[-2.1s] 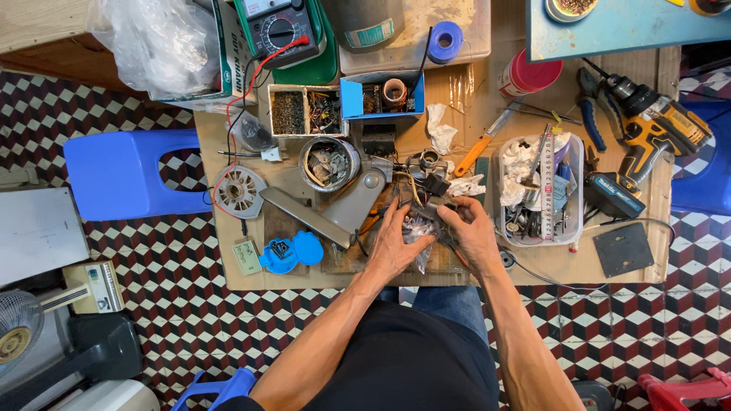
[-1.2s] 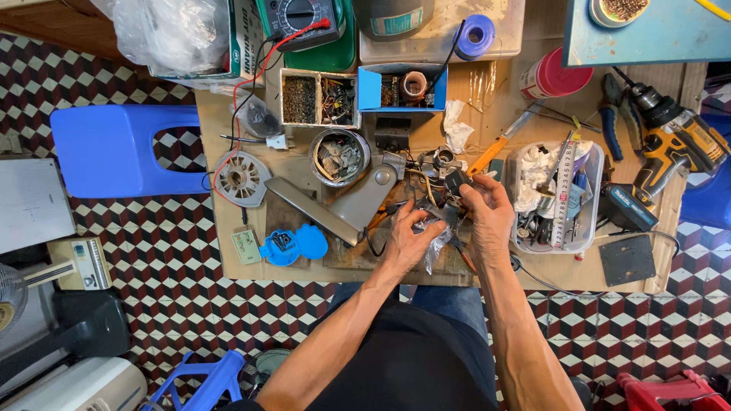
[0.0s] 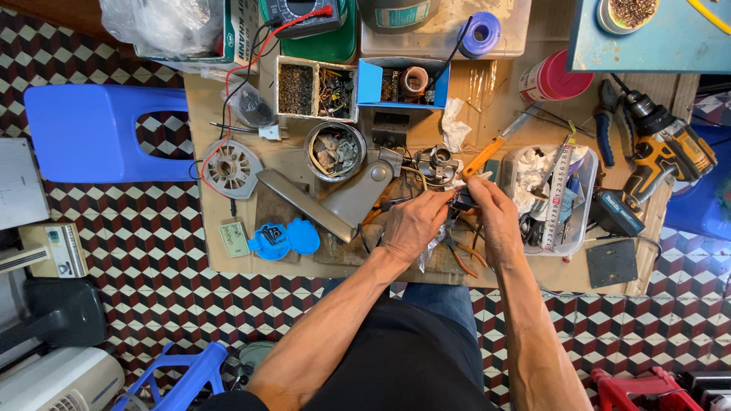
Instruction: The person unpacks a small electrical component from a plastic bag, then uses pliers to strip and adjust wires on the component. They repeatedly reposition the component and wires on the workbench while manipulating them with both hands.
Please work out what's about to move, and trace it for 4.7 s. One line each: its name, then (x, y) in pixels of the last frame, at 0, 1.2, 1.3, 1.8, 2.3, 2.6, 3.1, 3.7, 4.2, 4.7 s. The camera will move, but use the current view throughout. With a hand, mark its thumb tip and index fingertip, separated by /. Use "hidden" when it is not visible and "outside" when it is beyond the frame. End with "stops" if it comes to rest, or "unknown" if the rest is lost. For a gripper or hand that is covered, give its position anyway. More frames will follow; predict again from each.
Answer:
small black capacitor with wires: (463, 198) (460, 215) (460, 215) (462, 215) (462, 213) stops
left hand: (446, 207)/(452, 191) (442, 225)/(437, 206) (443, 225)/(438, 201) (440, 232)/(441, 208) (441, 231)/(439, 208) (441, 232)/(439, 208) (442, 231)/(442, 207) (444, 228)/(442, 204) (440, 228)/(436, 205) (440, 228)/(434, 208)
right hand: (472, 183)/(463, 180) (471, 224)/(481, 198) (469, 224)/(481, 199) (470, 226)/(480, 203) (475, 219)/(475, 202) (477, 219)/(476, 204) (481, 215)/(475, 205) (482, 208)/(475, 199) (484, 214)/(477, 205) (484, 214)/(491, 202)

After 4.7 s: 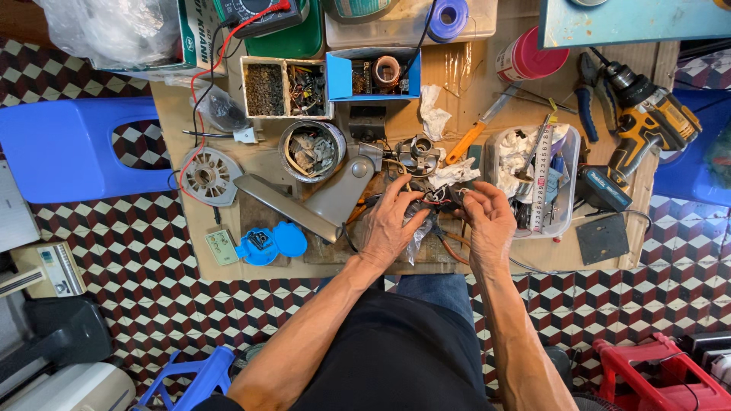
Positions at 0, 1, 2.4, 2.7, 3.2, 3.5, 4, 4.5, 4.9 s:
small black capacitor with wires: (449, 195) (448, 197) (439, 197) (441, 198) (445, 196) (444, 195) (439, 194) (435, 200) (434, 203)
small red-tipped white stick: hidden hidden hidden hidden (451, 184) (484, 184) (553, 236) stops
right hand: (469, 198)/(475, 185) (468, 192)/(468, 185) (453, 190)/(455, 183) (451, 188)/(452, 185) (462, 182)/(457, 184) (501, 181)/(499, 180) (574, 236)/(570, 234) (576, 249)/(573, 248) (546, 270)/(539, 262)

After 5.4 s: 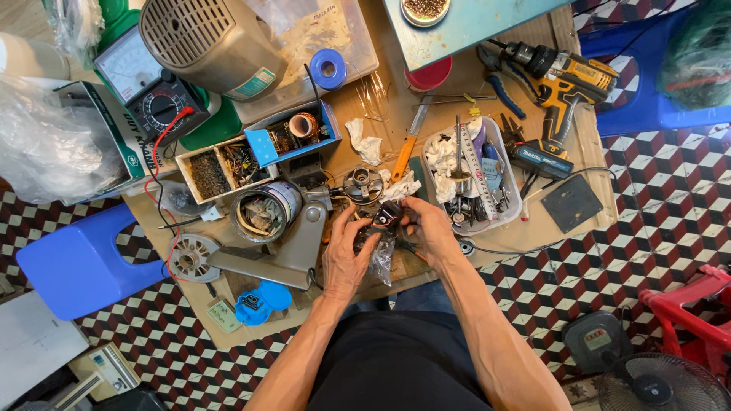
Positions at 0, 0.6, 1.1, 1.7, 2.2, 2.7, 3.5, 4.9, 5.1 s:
small black capacitor with wires: (388, 213) (390, 211) (390, 211) (385, 205) (381, 194) (360, 188) (335, 210) (336, 204) hidden
grey metal gearbox: hidden hidden hidden hidden (377, 222) (377, 211) (377, 219) (370, 212) (366, 212)
left hand: (377, 238)/(367, 221) (379, 237)/(368, 222) (378, 238)/(367, 221) (379, 235)/(366, 214) (380, 237)/(352, 208) (380, 230)/(360, 200) (358, 206)/(359, 216) (347, 219)/(319, 208) (370, 231)/(340, 191)
right hand: (411, 199)/(400, 206) (414, 199)/(399, 199) (408, 209)/(402, 201) (395, 205)/(397, 189) (387, 204)/(391, 178) (368, 191)/(367, 166) (379, 196)/(373, 170) (374, 233)/(366, 195) (369, 226)/(365, 189)

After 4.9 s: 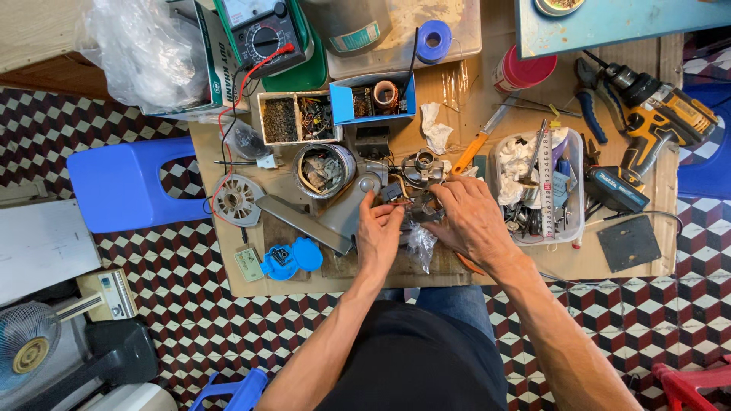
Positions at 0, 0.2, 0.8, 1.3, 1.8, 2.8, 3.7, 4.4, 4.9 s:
round metal motor housing: (424, 168) (422, 166) (427, 178) (421, 175) (420, 171) (421, 174) (427, 169) (416, 154) (422, 138)
small clear plastic bag: (420, 244) (420, 244) (420, 244) (427, 228) (443, 231) (441, 231) (463, 215) (443, 193) hidden
left hand: (400, 209)/(371, 191) (423, 225)/(404, 178) (421, 194)/(415, 170) (411, 193)/(404, 167) (416, 192)/(410, 166) (416, 195)/(407, 168) (419, 188)/(415, 164) (416, 169)/(404, 153) (432, 144)/(424, 138)
right hand: (428, 228)/(433, 188) (425, 220)/(432, 181) (432, 227)/(461, 211) (433, 227)/(444, 202) (430, 189)/(440, 173) (427, 182)/(433, 175) (575, 106)/(570, 104) (458, 90)/(457, 88) (264, 208)/(266, 206)

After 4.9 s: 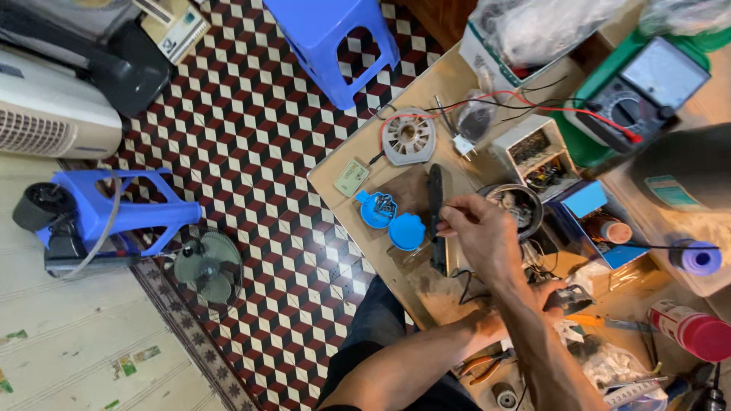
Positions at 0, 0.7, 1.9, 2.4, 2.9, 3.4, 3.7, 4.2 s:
round metal motor housing: (569, 299) (579, 308) (533, 305) (552, 316) stops
grey metal gearbox: hidden hidden (504, 325) (539, 340) (542, 345) (547, 343) (544, 347) (545, 359)
small clear plastic bag: hidden hidden (556, 391) outside outside (566, 410) outside outside
left hand: (572, 314)/(568, 300) (586, 331)/(589, 309) (517, 306)/(523, 282) (528, 347)/(549, 325) (528, 366)/(553, 321) (533, 374)/(566, 324) (531, 376)/(563, 320) (522, 383)/(569, 338)
right hand: (446, 212)/(444, 209) (389, 208)/(384, 208) (571, 392)/(560, 378) (572, 343)/(540, 338) (558, 357)/(542, 348) (551, 357)/(554, 342) outside/(577, 400) outside/(594, 405)

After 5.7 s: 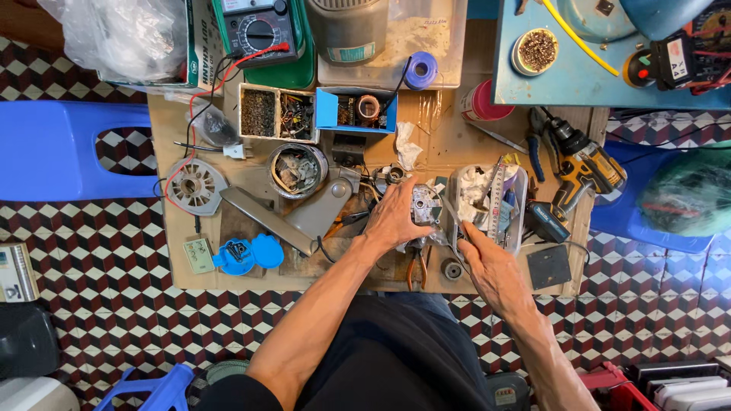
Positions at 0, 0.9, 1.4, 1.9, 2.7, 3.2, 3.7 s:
orange utility knife: (459, 224) (456, 222) (515, 220) (499, 222) stops
crumpled white tissue: (436, 193) (436, 193) (436, 193) (434, 183) (425, 193) (421, 188) hidden
right hand: (464, 242)/(466, 216) (464, 235)/(456, 217) (503, 229)/(512, 224) (443, 180)/(439, 166) (423, 229)/(419, 210) (414, 199)/(419, 193) (421, 194)/(422, 185)

